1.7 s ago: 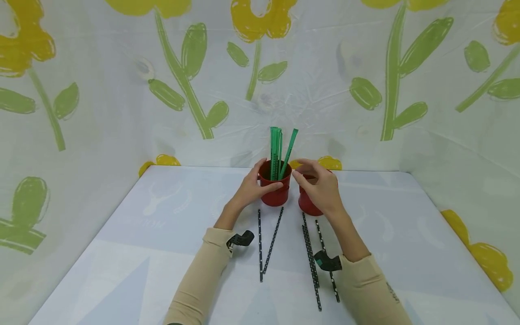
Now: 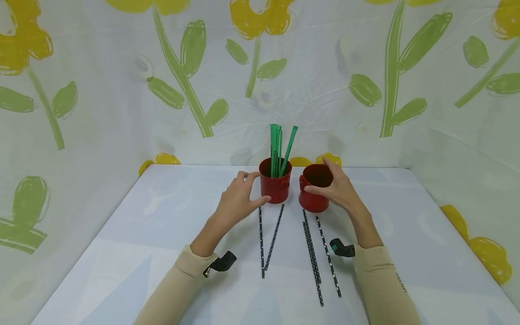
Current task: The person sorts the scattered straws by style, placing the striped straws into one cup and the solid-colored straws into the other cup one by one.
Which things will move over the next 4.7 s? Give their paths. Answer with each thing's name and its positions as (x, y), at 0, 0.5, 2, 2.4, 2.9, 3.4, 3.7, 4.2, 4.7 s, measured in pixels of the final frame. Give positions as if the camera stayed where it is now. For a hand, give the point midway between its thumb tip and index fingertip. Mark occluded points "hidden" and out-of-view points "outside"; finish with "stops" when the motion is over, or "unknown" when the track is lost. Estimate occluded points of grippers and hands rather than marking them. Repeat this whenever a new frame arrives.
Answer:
black patterned straw: (262, 242) (262, 242) (252, 241) (252, 242) (250, 242) (250, 238) (250, 235) (254, 219) (260, 204)
left hand: (262, 187) (263, 212) (263, 226) (263, 226) (263, 226) (263, 226) (263, 221) (262, 209) (262, 198)

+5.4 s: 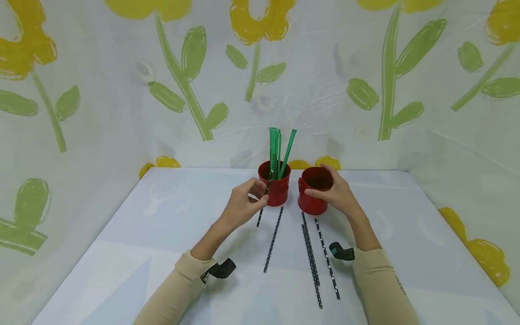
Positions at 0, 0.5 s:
black patterned straw: (266, 194) (276, 186)
left hand: (266, 194) (276, 180)

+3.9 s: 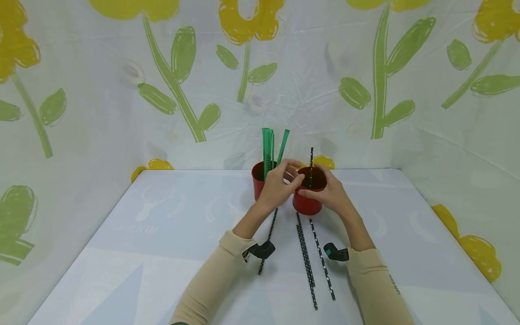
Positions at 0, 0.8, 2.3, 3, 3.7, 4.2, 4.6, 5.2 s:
left hand: (300, 171) (291, 192) (279, 223) (276, 227) stops

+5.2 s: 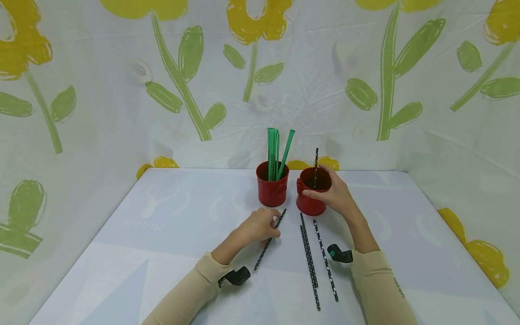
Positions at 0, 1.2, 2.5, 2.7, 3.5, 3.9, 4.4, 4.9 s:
black patterned straw: (271, 239) (278, 229) (297, 208) (301, 197) (314, 156) (315, 151) (318, 158) (316, 163)
left hand: (279, 227) (285, 215) (302, 198) (305, 186) (315, 142) (316, 138) (319, 147) (316, 153)

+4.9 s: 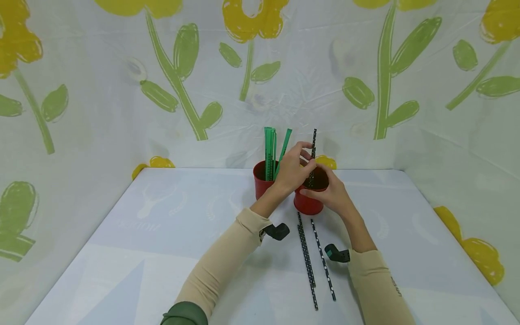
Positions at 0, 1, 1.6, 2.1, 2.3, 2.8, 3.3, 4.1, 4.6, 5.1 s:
black patterned straw: (313, 162) (312, 175) stops
black patterned straw: (307, 267) (307, 267) (307, 267) (307, 267) (307, 267) (307, 267) (307, 267) (301, 269) (281, 262) (276, 261)
left hand: (313, 152) (311, 157) (310, 173) (307, 190) (306, 198) (302, 220) (302, 229) (301, 235) (287, 240) (286, 242)

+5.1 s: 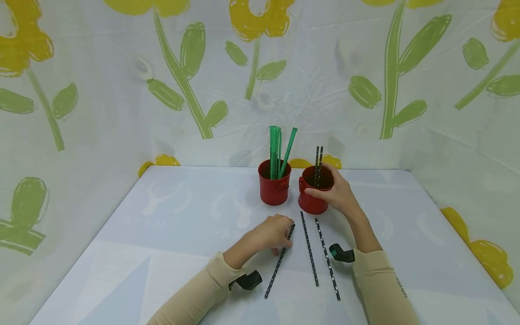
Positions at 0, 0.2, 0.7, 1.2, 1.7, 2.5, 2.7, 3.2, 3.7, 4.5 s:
black patterned straw: (280, 260) (277, 259) (276, 257) (275, 256) (280, 250) (288, 224) (290, 212) (300, 164) (309, 152) (315, 165)
left hand: (290, 241) (292, 238) (293, 241) (294, 238) (298, 230) (295, 198) (293, 186) (297, 144) (305, 129) (314, 145)

